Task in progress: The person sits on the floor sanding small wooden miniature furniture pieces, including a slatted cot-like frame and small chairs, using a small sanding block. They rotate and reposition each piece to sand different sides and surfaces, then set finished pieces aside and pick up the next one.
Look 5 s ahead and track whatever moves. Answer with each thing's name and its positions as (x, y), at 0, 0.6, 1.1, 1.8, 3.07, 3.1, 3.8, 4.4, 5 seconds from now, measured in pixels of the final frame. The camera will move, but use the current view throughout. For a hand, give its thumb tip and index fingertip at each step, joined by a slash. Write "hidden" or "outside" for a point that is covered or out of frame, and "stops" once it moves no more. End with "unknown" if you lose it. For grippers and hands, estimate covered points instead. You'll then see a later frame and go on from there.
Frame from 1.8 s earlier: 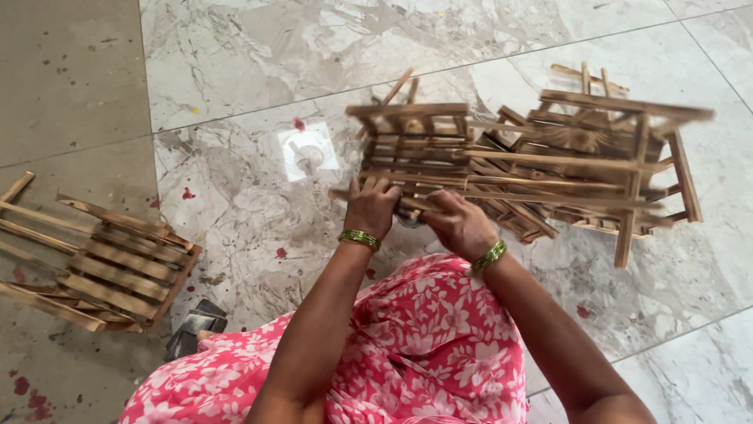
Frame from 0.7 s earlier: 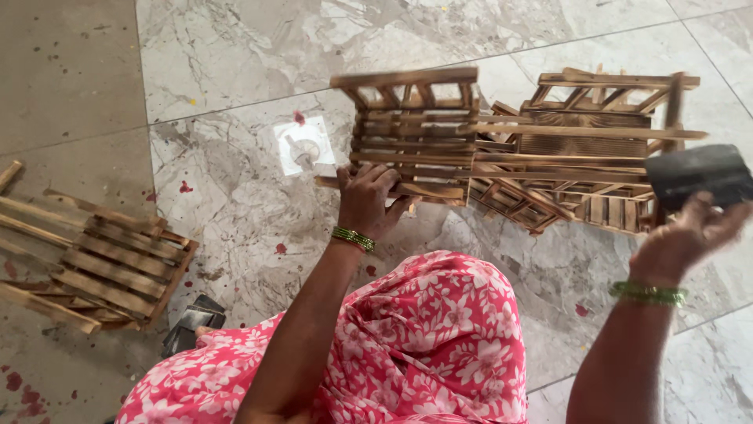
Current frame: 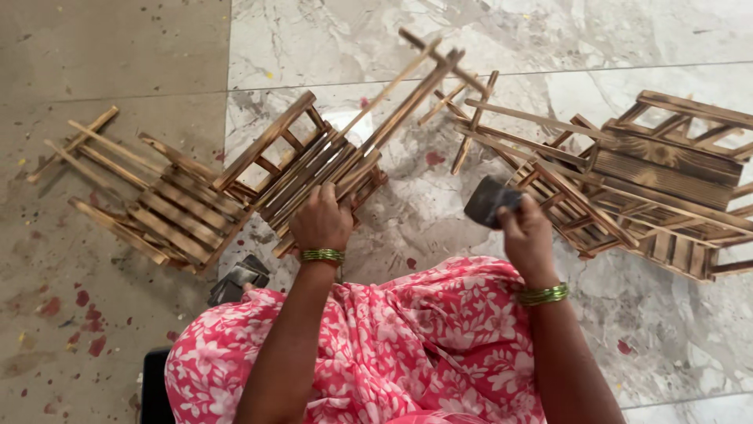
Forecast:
slatted wooden miniature cart: (312, 179) (314, 207) (324, 211) (350, 226) stops
dark sandpaper block: (492, 203) (511, 214) (515, 178) (389, 252) (398, 226) (400, 240) (395, 246) (394, 260) (397, 258)
slatted wooden miniature cart: (567, 210) (560, 204) (569, 171) (562, 171) stops
larger plank-bed wooden cart: (668, 168) (668, 168) (630, 172) (612, 175) stops
left hand: (350, 197)/(332, 194) (367, 216)/(351, 187) (295, 218)/(263, 189) (315, 233)/(299, 212) (317, 223)/(301, 202) (317, 221)/(300, 200) (321, 221)/(312, 209) (317, 220)/(302, 198) (317, 220)/(302, 198)
right hand: (503, 209)/(505, 211) (515, 216)/(515, 204) (519, 177)/(527, 170) (402, 272)/(392, 261) (413, 231)/(410, 233) (417, 247)/(415, 247) (415, 267)/(400, 259) (405, 276)/(394, 268) (408, 268)/(395, 265)

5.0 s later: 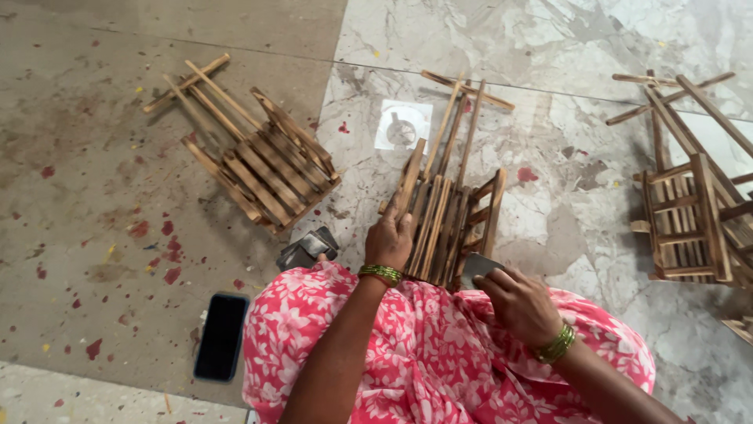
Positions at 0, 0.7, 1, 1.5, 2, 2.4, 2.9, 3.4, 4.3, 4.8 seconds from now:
slatted wooden miniature cart: (439, 224) (442, 226) (442, 227) (444, 225) (443, 226) (441, 225) (428, 213) (408, 186) stops
dark sandpaper block: (480, 270) (484, 269) (505, 172) (493, 204) (486, 272) (541, 185) (520, 206) (504, 206) (412, 238) (409, 234)
left hand: (409, 213)/(399, 187) (409, 217)/(399, 191) (409, 216)/(400, 189) (411, 217)/(401, 187) (410, 219)/(400, 190) (406, 206)/(398, 181) (447, 273)/(452, 238) (407, 237)/(401, 217) (404, 238)/(408, 229) (405, 238)/(406, 232)
right hand: (489, 283)/(476, 276) (493, 282)/(483, 278) (509, 181)/(502, 182) (507, 215)/(497, 214) (491, 283)/(484, 280) (539, 185)/(542, 182) (534, 206)/(525, 197) (502, 207)/(507, 197) (425, 251)/(409, 240) (423, 244)/(404, 236)

